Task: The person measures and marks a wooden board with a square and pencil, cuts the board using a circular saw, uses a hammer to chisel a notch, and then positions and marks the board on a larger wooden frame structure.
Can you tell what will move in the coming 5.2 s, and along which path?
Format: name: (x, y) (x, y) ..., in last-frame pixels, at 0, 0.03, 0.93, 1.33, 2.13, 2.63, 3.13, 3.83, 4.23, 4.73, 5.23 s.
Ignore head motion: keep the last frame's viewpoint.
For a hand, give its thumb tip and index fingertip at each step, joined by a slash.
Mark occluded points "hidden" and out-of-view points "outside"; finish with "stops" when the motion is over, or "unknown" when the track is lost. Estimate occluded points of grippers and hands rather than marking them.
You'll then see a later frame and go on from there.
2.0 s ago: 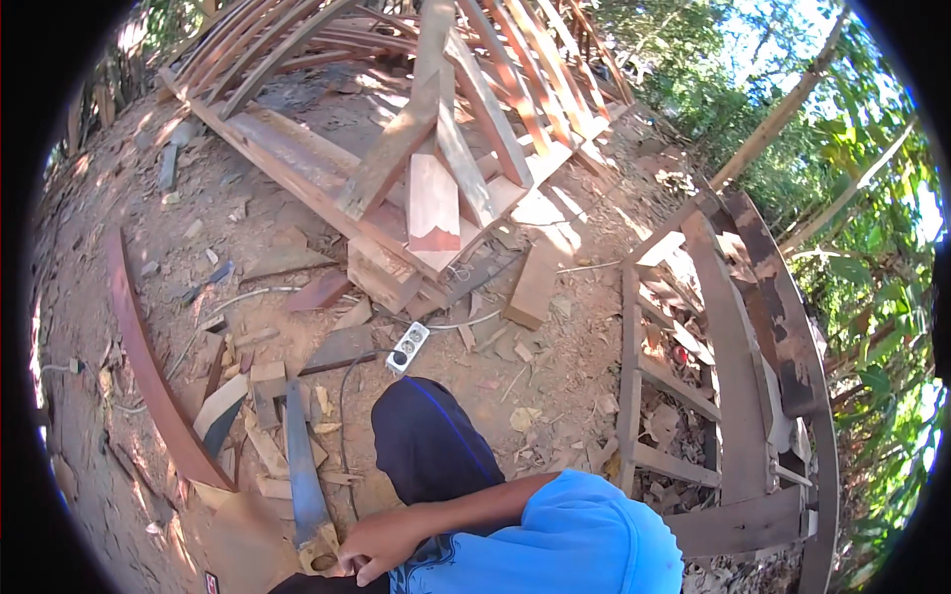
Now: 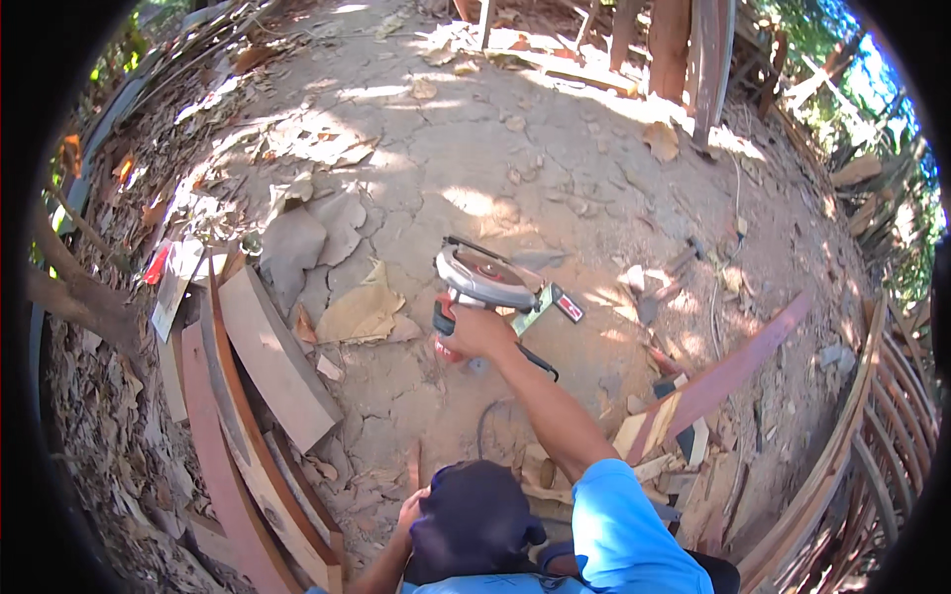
red circular saw: (478, 294) (479, 296) (797, 445) (739, 463) (681, 464) (678, 467) (680, 466) (703, 459) (712, 472) (691, 471) (696, 472)
left hand: (423, 479)/(437, 486) (422, 481)/(436, 488) (535, 376)/(525, 370) (598, 463)/(583, 471) (652, 442)/(624, 454) (652, 460)/(628, 451) (583, 450)/(568, 442) (638, 392)/(638, 373) (687, 490)/(710, 477) outside outside
right hand: (446, 332)/(460, 310) (445, 333)/(460, 312) (815, 443)/(807, 444) (769, 480)/(759, 475) (714, 483)/(701, 485) (718, 483)/(703, 488) (720, 478)/(709, 491) (712, 466)/(701, 479) (713, 466)/(700, 486) (702, 454)/(686, 458) (705, 461)/(685, 471)

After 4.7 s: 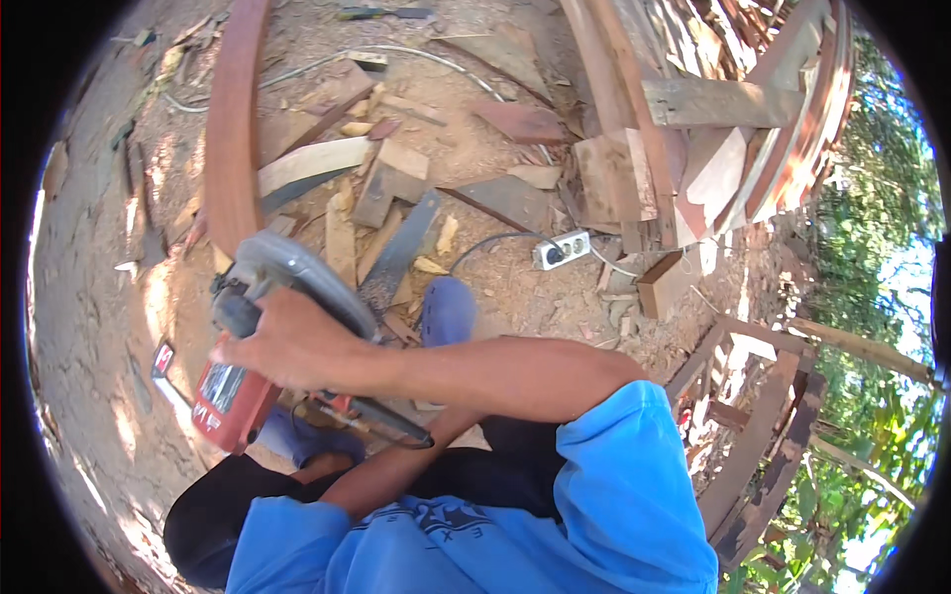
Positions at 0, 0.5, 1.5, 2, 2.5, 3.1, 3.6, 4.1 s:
red circular saw: (267, 334) (271, 324) (264, 342) (249, 353) hidden (901, 476) (907, 434) (881, 347)
left hand: (525, 353)/(520, 338) (552, 287)/(547, 284) (522, 338)/(513, 313) (400, 589)/(403, 568) unknown
right hand: (227, 351)/(250, 338) (232, 358)/(263, 355) (224, 356)/(241, 346) (237, 352)/(254, 350) unknown

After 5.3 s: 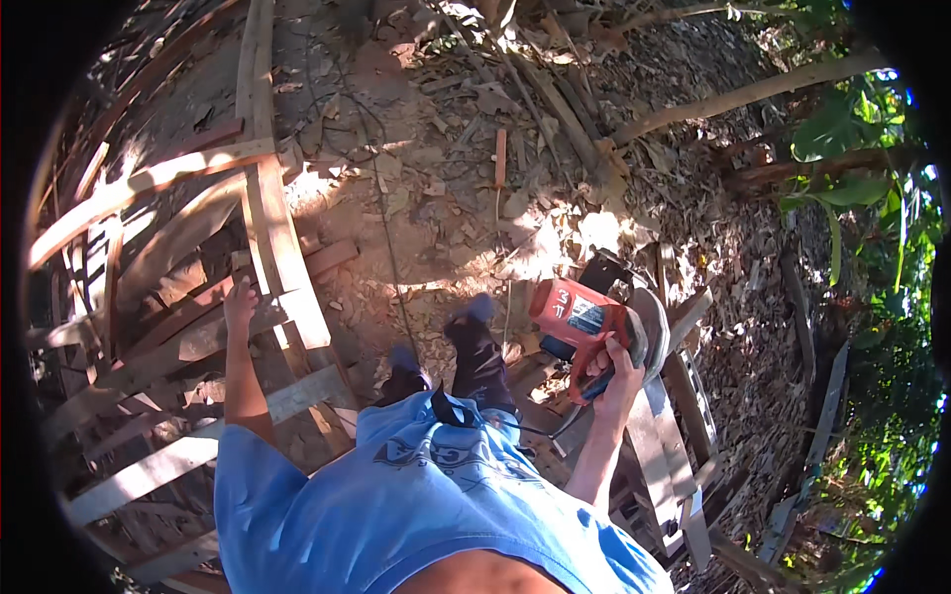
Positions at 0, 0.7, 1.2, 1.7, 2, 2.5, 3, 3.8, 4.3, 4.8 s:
red circular saw: (597, 322) (558, 223) (560, 255) (560, 249) stops
left hand: (244, 286)/(250, 286) (448, 218)/(439, 217) (496, 196)/(491, 201) (501, 186)/(490, 190) (502, 187)/(491, 190) (499, 188)/(484, 192) (496, 200)/(491, 207) (491, 173)/(478, 175) (502, 174)/(488, 168) (491, 206)/(486, 212)
right hand: (608, 334)/(604, 335) (551, 228)/(553, 232) (566, 260)/(566, 263) (564, 253)/(565, 257) stops

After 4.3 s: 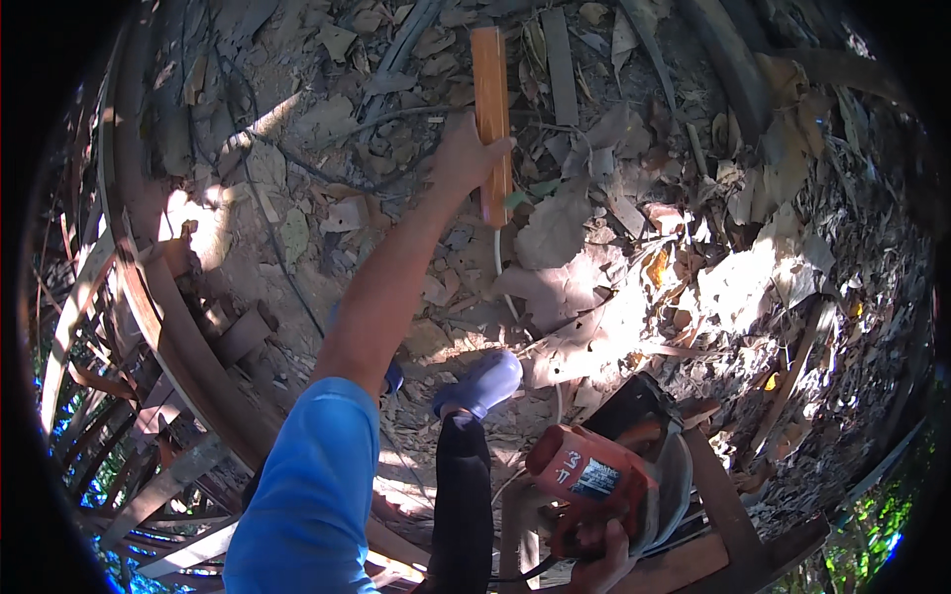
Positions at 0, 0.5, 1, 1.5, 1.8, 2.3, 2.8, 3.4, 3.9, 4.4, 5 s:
red circular saw: (612, 474) (608, 474) (601, 470) (598, 470) (597, 470) (597, 471) (599, 480) (598, 476) (605, 477) (472, 425) (422, 381)
orange wooden power strip: (492, 126) (487, 106) (483, 102) (481, 99) (482, 101) (489, 124) (489, 115) (487, 115) (498, 111) stops
left hand: (509, 133)/(473, 114) (488, 219)/(482, 224) (508, 172)/(477, 182) (507, 172)/(473, 184) (505, 176)/(474, 192) (522, 209)/(488, 216) (501, 223)/(493, 226) (497, 215)/(489, 216) (428, 289)/(424, 282) (252, 397)/(249, 399) (217, 425)/(216, 415)
right hand: (612, 525)/(614, 514) (608, 523)/(605, 519) (597, 526)/(603, 516) (601, 518)/(600, 515) (600, 517)/(597, 512) (596, 523)/(601, 511) (598, 529)/(599, 521) (603, 523)/(601, 519) (592, 521)/(597, 507) (411, 469)/(423, 474) (376, 404)/(395, 399)

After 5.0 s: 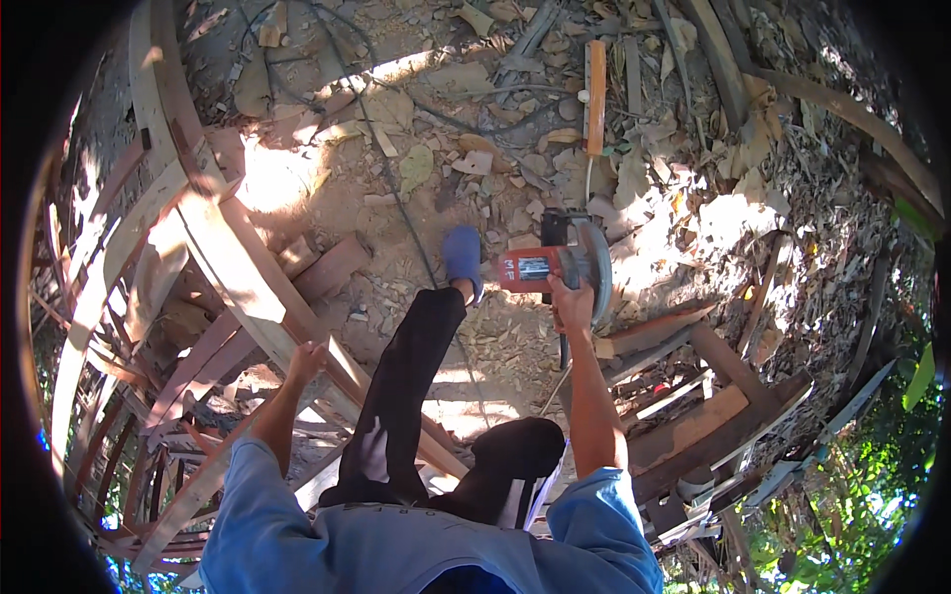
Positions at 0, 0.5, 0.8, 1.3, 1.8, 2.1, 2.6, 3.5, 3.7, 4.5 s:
red circular saw: (557, 269) (573, 297) (562, 300) stops
left hand: (328, 351)/(325, 342) (326, 341)/(318, 351) (301, 359)/(294, 368) (271, 322)/(265, 318) (444, 119)/(433, 117) (537, 89)/(522, 84) (592, 136)/(610, 123) (584, 141)/(599, 122) (587, 139)/(602, 121) (584, 122)/(604, 109)
right hand: (552, 274)/(557, 273) (563, 302)/(572, 295) (541, 313)/(554, 307) (518, 314)/(540, 307) (522, 279)/(527, 281) (574, 173)/(582, 174) (582, 166)/(592, 167) (581, 162)/(578, 165) (587, 158)/(587, 161) (579, 139)/(598, 147)

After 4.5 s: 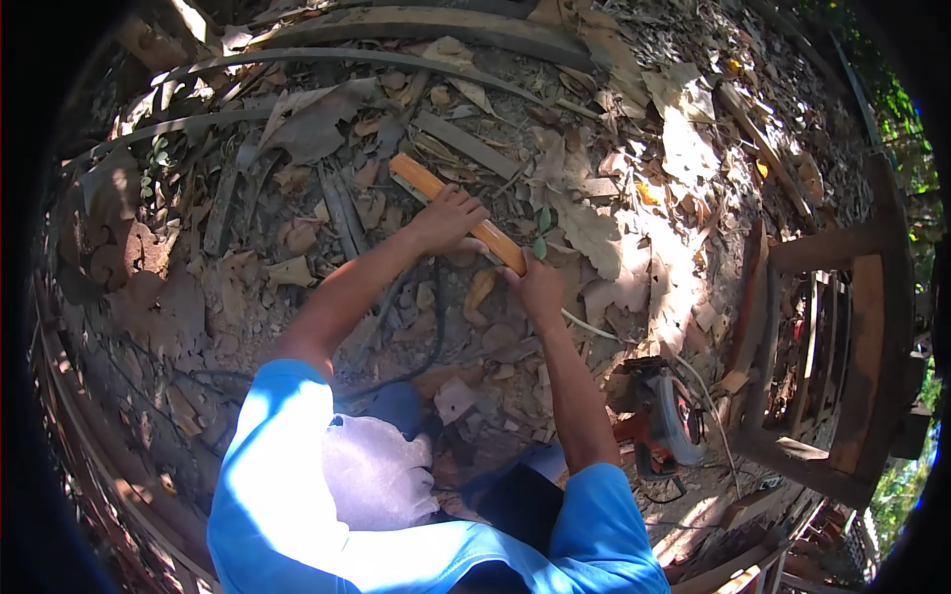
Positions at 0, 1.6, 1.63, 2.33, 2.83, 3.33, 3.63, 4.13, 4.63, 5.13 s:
orange wooden power strip: (459, 214) (483, 229) (483, 229) (483, 229) (483, 229) (472, 221) (469, 218) (478, 213) (477, 225) (486, 227)
left hand: (483, 249)/(483, 211) (415, 223)/(414, 214) (413, 222)/(408, 214) (433, 314)/(433, 315) (449, 314)/(445, 311) (480, 238)/(475, 206) (487, 245)/(496, 218) (515, 236)/(520, 201) (504, 245)/(509, 219) (533, 170)/(523, 128)
right hand: (501, 268)/(524, 251) (501, 355)/(510, 338) (511, 397)/(519, 380) (631, 469)/(648, 445) stops

